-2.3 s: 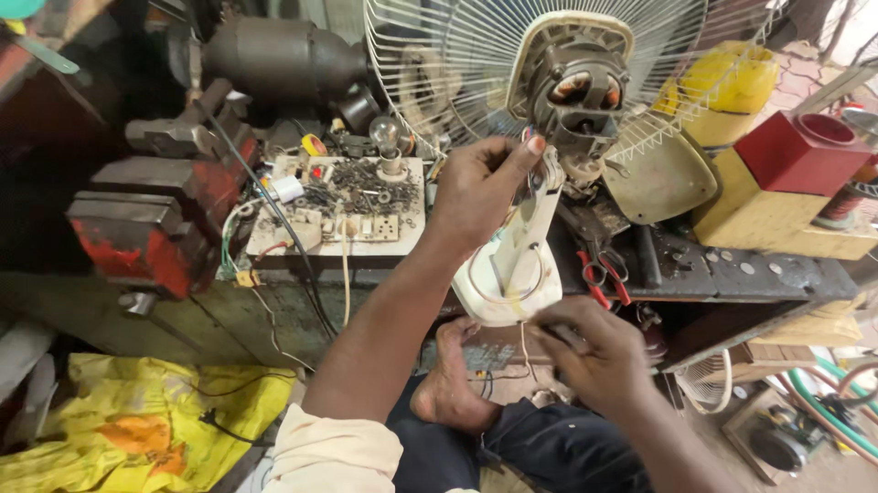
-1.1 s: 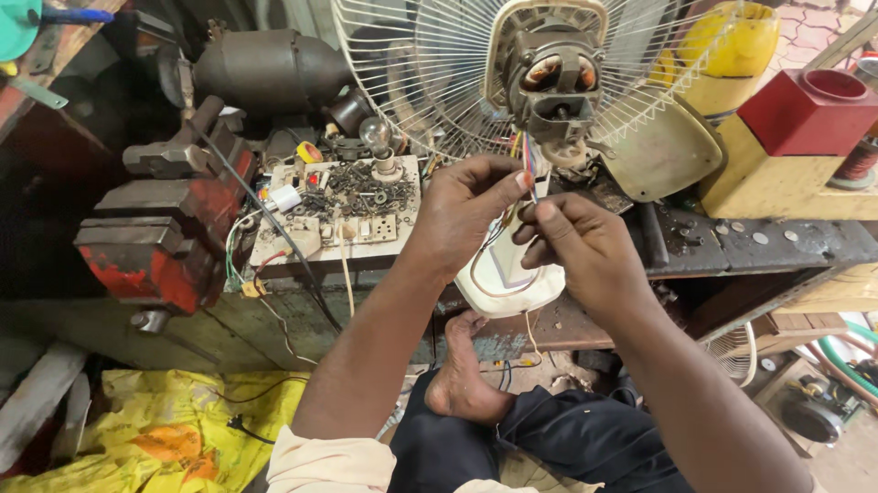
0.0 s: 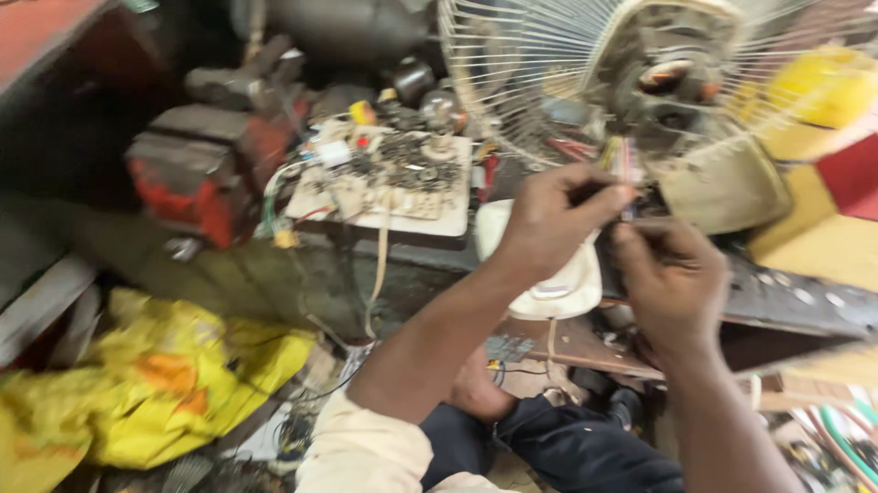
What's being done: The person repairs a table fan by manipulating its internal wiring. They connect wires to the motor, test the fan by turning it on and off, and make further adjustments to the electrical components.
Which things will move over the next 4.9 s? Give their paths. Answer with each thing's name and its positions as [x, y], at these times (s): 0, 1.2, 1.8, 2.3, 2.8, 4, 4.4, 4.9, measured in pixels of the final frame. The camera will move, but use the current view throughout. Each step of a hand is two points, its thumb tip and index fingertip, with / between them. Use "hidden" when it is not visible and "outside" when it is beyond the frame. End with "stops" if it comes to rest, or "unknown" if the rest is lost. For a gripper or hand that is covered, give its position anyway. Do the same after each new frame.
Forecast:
bundle of coloured motor wires: [626, 175] [611, 151] [613, 160] [616, 161] [612, 160] [613, 170] [617, 168] [620, 167]
left hand: [628, 194]/[631, 187] [587, 173]/[595, 183] [577, 193]/[592, 187] [583, 179]/[590, 180] [588, 180]/[594, 179] [605, 230]/[601, 214] [607, 233]/[609, 217] [603, 244]/[614, 221]
right hand: [626, 231]/[630, 231] [658, 205]/[651, 207] [641, 229]/[664, 217] [612, 225]/[613, 199] [600, 220]/[626, 198] [619, 233]/[623, 223] [628, 221]/[644, 217] [641, 221]/[648, 216]

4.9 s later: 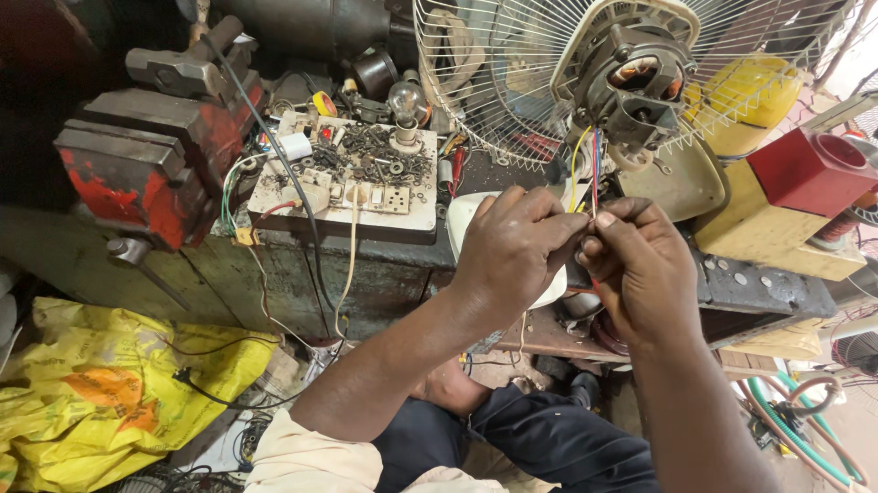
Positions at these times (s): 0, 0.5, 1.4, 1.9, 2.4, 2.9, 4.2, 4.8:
bundle of coloured motor wires: [590, 167] [589, 168] [585, 170] [583, 170] [581, 160] [580, 152] [560, 152] [574, 173]
left hand: [577, 242]/[587, 219] [574, 242]/[580, 220] [567, 240]/[579, 220] [562, 243]/[579, 222] [583, 215]/[565, 198] [585, 172]/[566, 168] [527, 156]/[545, 142] [424, 162]/[424, 132]
right hand: [608, 219]/[614, 214] [589, 236]/[606, 216] [602, 231]/[602, 224] [592, 230]/[592, 230] [614, 217]/[611, 217] [581, 200]/[583, 193] [669, 228]/[661, 186] [679, 242]/[692, 217]

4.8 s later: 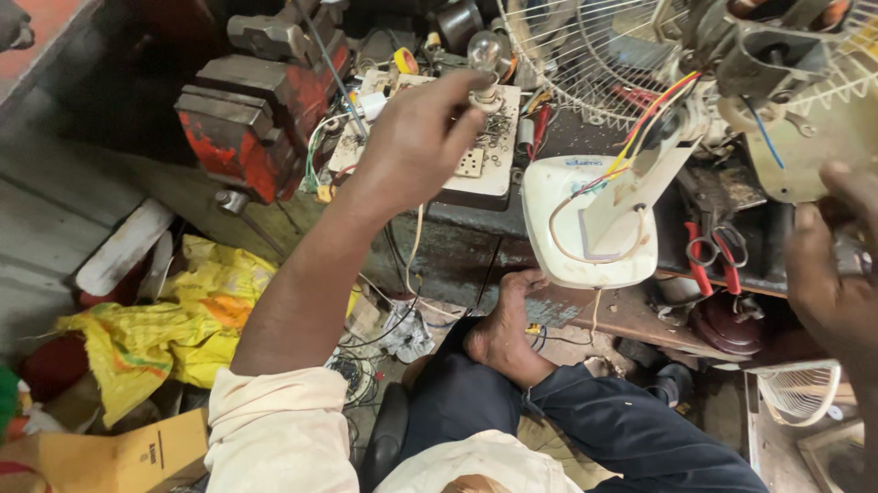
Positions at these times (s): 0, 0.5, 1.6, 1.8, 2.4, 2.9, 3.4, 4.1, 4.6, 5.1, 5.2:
left hand: [479, 112]/[481, 77] [467, 168]/[428, 129] [571, 192]/[586, 185] [569, 193]/[587, 174] [568, 182]/[573, 177] [583, 183]/[589, 177] [584, 182]/[592, 177] [584, 188]/[591, 180] [591, 189]/[594, 184] [578, 194]/[583, 179] [577, 199]/[583, 181]
right hand: [810, 222]/[837, 190] [735, 386]/[753, 379] [689, 393]/[709, 380] [683, 393]/[702, 377] [673, 386]/[693, 369] [691, 381]/[714, 367] [678, 385]/[695, 366] [660, 383]/[680, 370] [549, 359]/[557, 353] [547, 371]/[569, 369] [554, 382]/[577, 376]

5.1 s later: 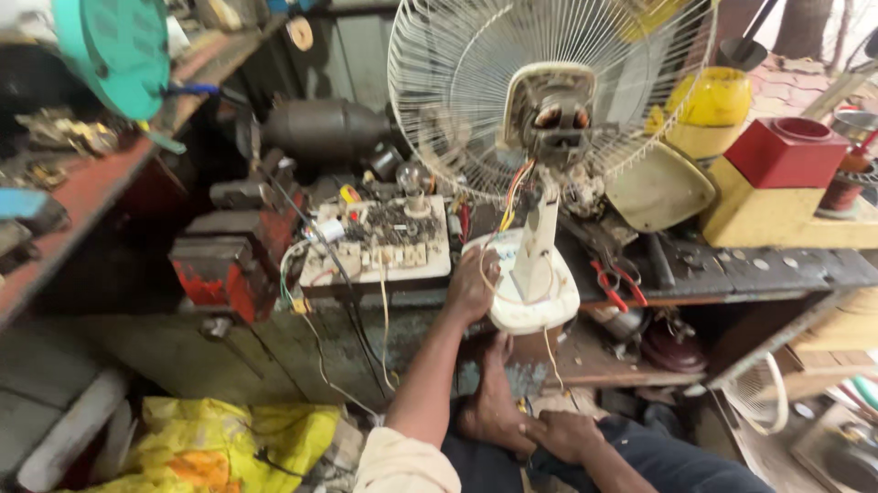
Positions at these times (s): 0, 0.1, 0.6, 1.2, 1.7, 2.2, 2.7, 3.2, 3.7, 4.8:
left hand: [495, 266]/[496, 255] [495, 269]/[496, 257] [474, 270]/[475, 257] [485, 274]/[483, 261] [483, 282]/[481, 264] [484, 285]/[484, 268] [482, 287]/[482, 270] [476, 295]/[475, 275] [475, 301]/[475, 282] [477, 287]/[481, 271]
right hand: [523, 430]/[545, 428] [531, 438]/[553, 431] [554, 491]/[583, 486] [587, 465]/[613, 454] outside/[550, 476] outside/[541, 475] [546, 447]/[553, 436] unknown

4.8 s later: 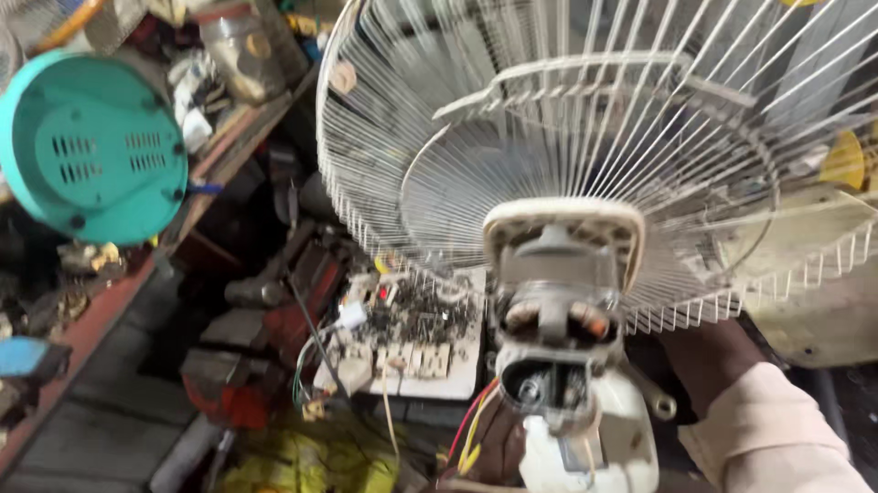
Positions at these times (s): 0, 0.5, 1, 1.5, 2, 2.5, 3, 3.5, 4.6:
white table fan: [556, 288] [556, 288] [548, 330] [551, 334] [563, 360] [630, 384] [607, 420] [563, 409] [563, 319]
left hand: [516, 428]/[521, 403] [561, 461]/[551, 414] [626, 467]/[550, 396] [618, 464]/[557, 404] [608, 478]/[577, 421] outside/[609, 430] [622, 450]/[559, 377] [594, 428]/[549, 375] [595, 376]/[577, 327]
right hand: [547, 284]/[546, 269] [597, 315]/[590, 296] [611, 399]/[594, 370] [615, 398]/[589, 374] [616, 384]/[579, 366] [610, 415]/[603, 377] [569, 404]/[589, 364] [551, 386]/[574, 353] [557, 341]/[584, 317]

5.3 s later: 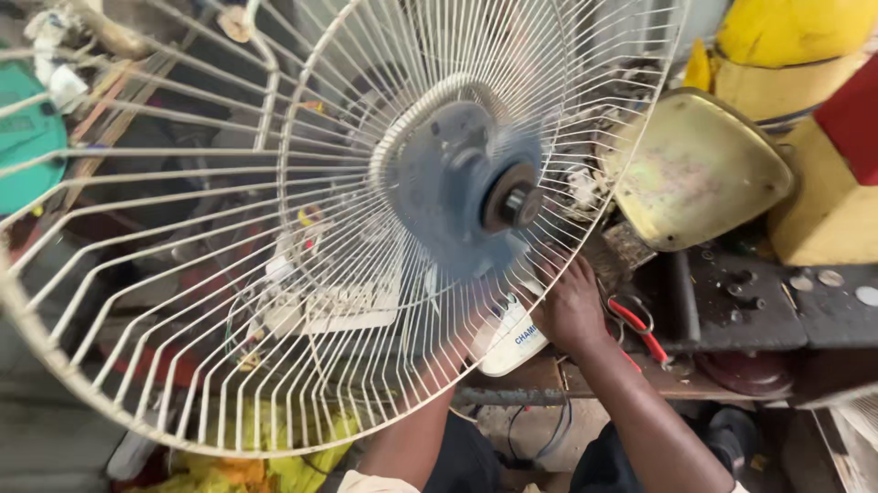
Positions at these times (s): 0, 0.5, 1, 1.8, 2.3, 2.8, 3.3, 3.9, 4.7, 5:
white table fan: [460, 185] [453, 166] hidden hidden [468, 167] [457, 166] [456, 162] stops
right hand: [520, 291]/[531, 258] [510, 322]/[525, 283] [590, 335]/[591, 306] [610, 297]/[612, 277] stops

